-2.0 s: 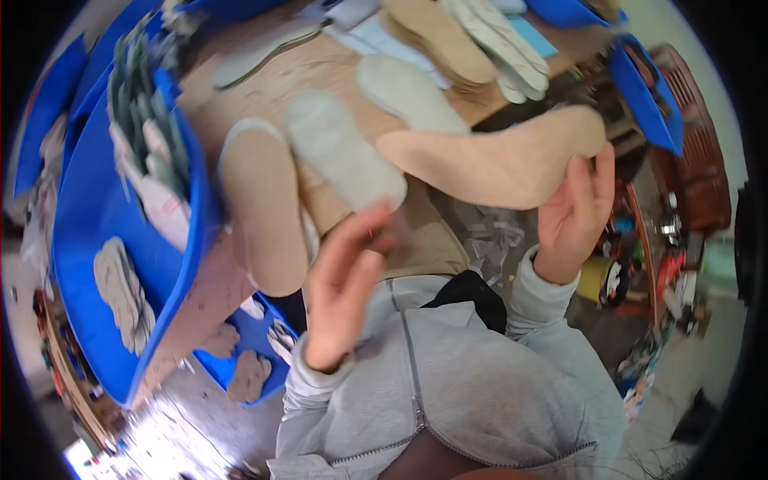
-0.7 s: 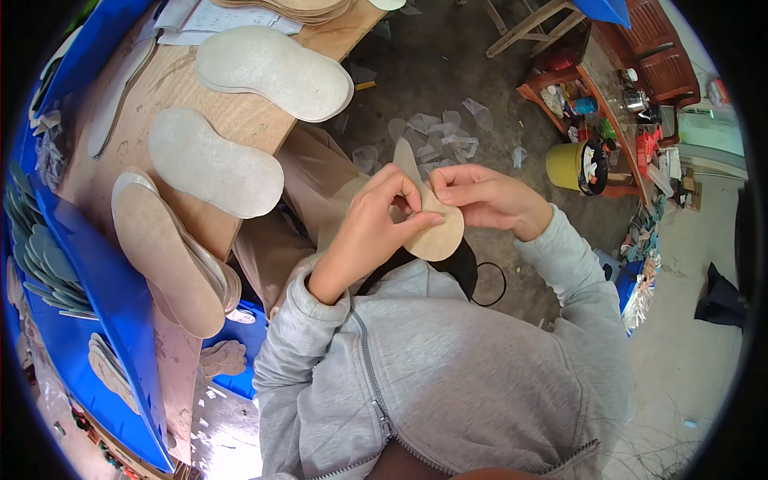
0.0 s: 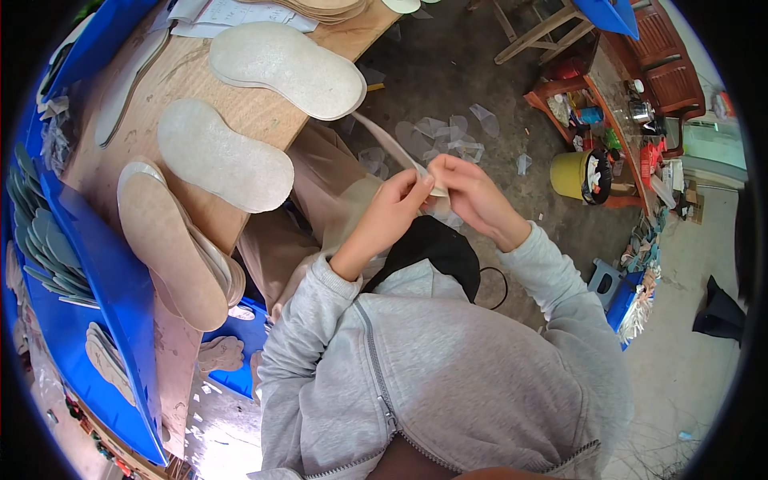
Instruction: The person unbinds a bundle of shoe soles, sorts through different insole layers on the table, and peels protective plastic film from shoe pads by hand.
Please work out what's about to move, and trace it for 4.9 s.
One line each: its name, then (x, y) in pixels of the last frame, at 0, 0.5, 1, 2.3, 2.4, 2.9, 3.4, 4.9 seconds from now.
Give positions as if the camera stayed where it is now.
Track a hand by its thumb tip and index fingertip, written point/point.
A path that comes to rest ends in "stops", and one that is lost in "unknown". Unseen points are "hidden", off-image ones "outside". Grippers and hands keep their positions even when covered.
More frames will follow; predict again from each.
tan and white insole: (403, 160) (403, 167) (386, 160) (407, 156) (403, 159) (382, 159) (402, 164) (404, 78)
left hand: (431, 178)/(434, 188) (425, 177)/(429, 189) (432, 201)/(411, 201) (428, 195)/(422, 206) (424, 187)/(422, 202) (411, 181)/(415, 182) (419, 172)/(421, 173) (463, 192)/(443, 178)
right hand: (438, 168)/(429, 173) (439, 162)/(429, 171) (431, 184)/(429, 183) (433, 187)/(431, 185) (428, 190)/(424, 189) (430, 174)/(422, 172) (418, 168)/(417, 169) (413, 27)/(384, 3)

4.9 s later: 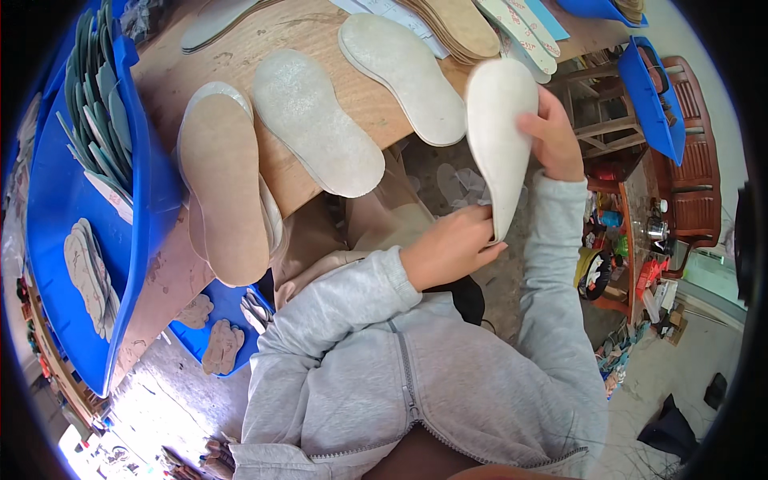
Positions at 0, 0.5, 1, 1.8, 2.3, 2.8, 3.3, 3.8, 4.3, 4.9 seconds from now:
tan and white insole: (500, 138) (409, 70) (419, 96) (406, 71) stops
tan and white insole: (226, 186) (226, 186) (226, 186) (290, 193) (460, 216) (468, 168) (459, 170) (459, 169) (447, 165) (455, 142)
left hand: (511, 248)/(497, 231) (442, 134)/(469, 143) (438, 159)/(469, 180) (357, 268)/(374, 251) (453, 233)/(463, 210) (475, 218)/(473, 159) (459, 226)/(475, 176) (457, 205)/(462, 172) (432, 166)/(438, 168) (461, 165)/(458, 165)
right hand: (534, 105)/(511, 68) (381, 31)/outside (377, 58)/(363, 45) (367, 151)/(361, 145) (468, 184)/(448, 167) (480, 197)/(483, 179) (482, 191)/(480, 190) (476, 185)/(475, 182) (480, 158)/(474, 158) (466, 152)/(467, 143)

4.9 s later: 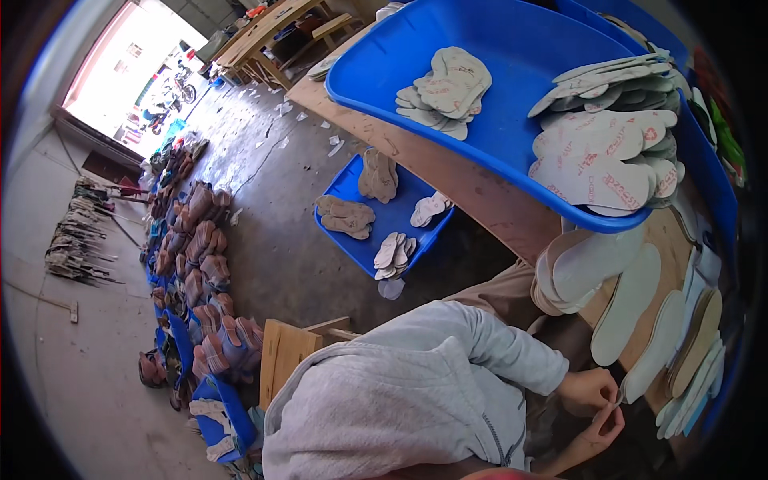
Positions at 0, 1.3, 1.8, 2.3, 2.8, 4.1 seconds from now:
tan and white insole: (619, 398) (571, 451) (580, 437) (575, 449) (624, 444) (669, 344)
tan and white insole: (596, 258) (596, 258) (596, 258) (596, 258) (596, 258) (609, 248)
left hand: (607, 409)/(605, 408) (567, 436)/(565, 435) (578, 438)/(583, 437) (574, 444)/(580, 440) (567, 446)/(574, 447) (584, 368)/(583, 376)
right hand: (613, 409)/(615, 406) outside outside outside/(577, 444) (651, 447)/(660, 438) (554, 294)/(583, 262)

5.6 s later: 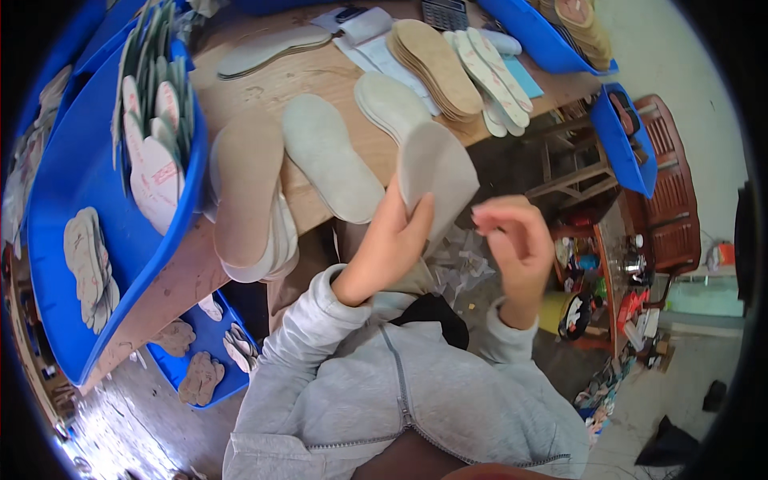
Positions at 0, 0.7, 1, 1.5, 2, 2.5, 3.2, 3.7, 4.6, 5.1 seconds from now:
tan and white insole: (434, 178) (457, 174) (460, 170) (470, 170) (460, 169) (464, 166) (460, 166) stops
left hand: (430, 200)/(417, 146) (447, 214)/(463, 151) (443, 212)/(461, 156) (456, 208)/(477, 158) (448, 201)/(454, 179) (450, 214)/(461, 165) (447, 220)/(453, 167) stops
right hand: (484, 239)/(487, 206) (465, 209)/(466, 199) (467, 200)/(471, 196) (480, 184)/(483, 183) (455, 184)/(459, 175) (468, 190)/(466, 179) (463, 191)/(462, 183) (462, 192)/(464, 187) (462, 197)/(461, 187) (458, 196)/(456, 186)

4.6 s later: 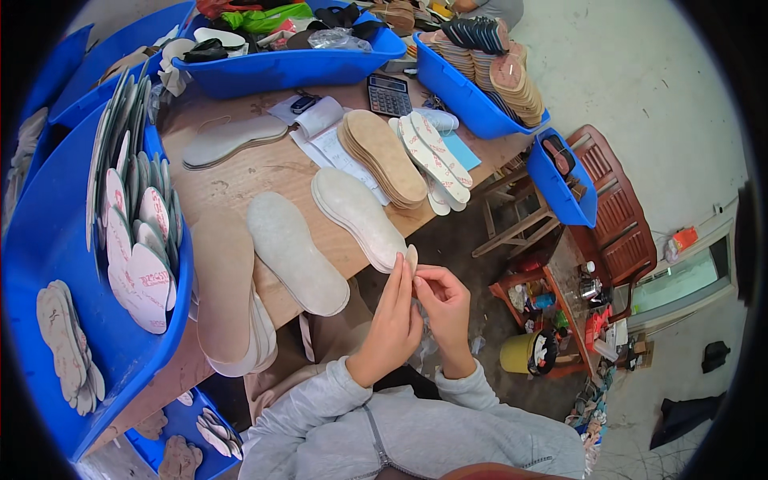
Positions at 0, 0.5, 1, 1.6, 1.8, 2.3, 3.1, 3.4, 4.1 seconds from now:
tan and white insole: (412, 258) (408, 256) (404, 254) (399, 265) (400, 270) (384, 279) (434, 310) (385, 313) (295, 242)
clear plastic film: hidden hidden hidden hidden hidden (406, 271) (480, 304) hidden hidden
left hand: (413, 307)/(407, 260) (410, 304)/(403, 260) (406, 303)/(399, 259) (395, 286)/(397, 284) (393, 284)/(397, 286) (393, 288)/(395, 285) (435, 305)/(433, 315) (443, 328)/(429, 326) (267, 180)/(254, 171)
right hand: (417, 281)/(416, 273) (414, 281)/(411, 272) (410, 278)/(408, 272) (404, 282)/(404, 276) (403, 285)/(404, 280) (410, 281)/(409, 272) (491, 297)/(489, 303) (503, 339)/(517, 336) (328, 275)/(329, 247)

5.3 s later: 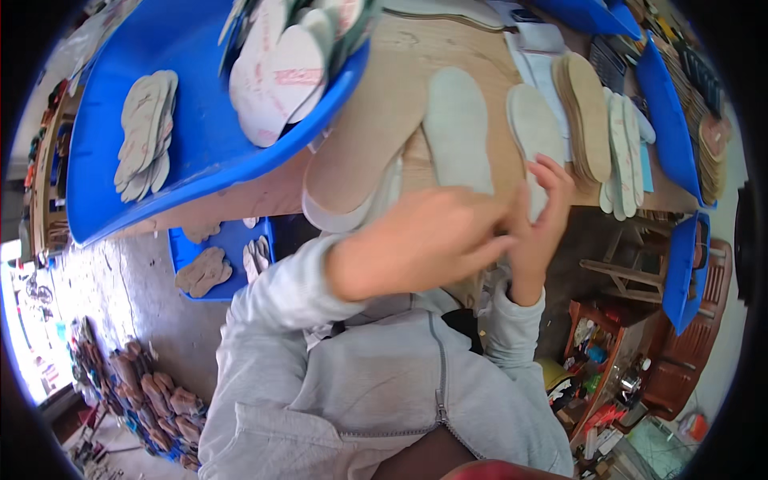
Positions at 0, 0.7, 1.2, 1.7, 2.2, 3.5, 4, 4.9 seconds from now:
tan and white insole: (366, 132) (363, 148) (599, 245) (540, 245) (539, 238) (540, 253) (544, 272) (576, 244)
clear plastic film: hidden hidden hidden hidden hidden (540, 264) (556, 276) hidden
left hand: (497, 248)/(488, 227) (312, 195)/(317, 195) (475, 251)/(490, 224) (528, 267)/(534, 257) (525, 261)/(537, 246) (531, 255)/(535, 251) (548, 269)/(545, 273) (530, 295)/(537, 282)
right hand: (518, 186)/(534, 163) (397, 182)/(367, 159) (631, 223)/(647, 192) (535, 268)/(542, 254) (538, 267)/(542, 254) (546, 268)/(546, 262) (557, 286)/(553, 292) (619, 238)/(603, 208)

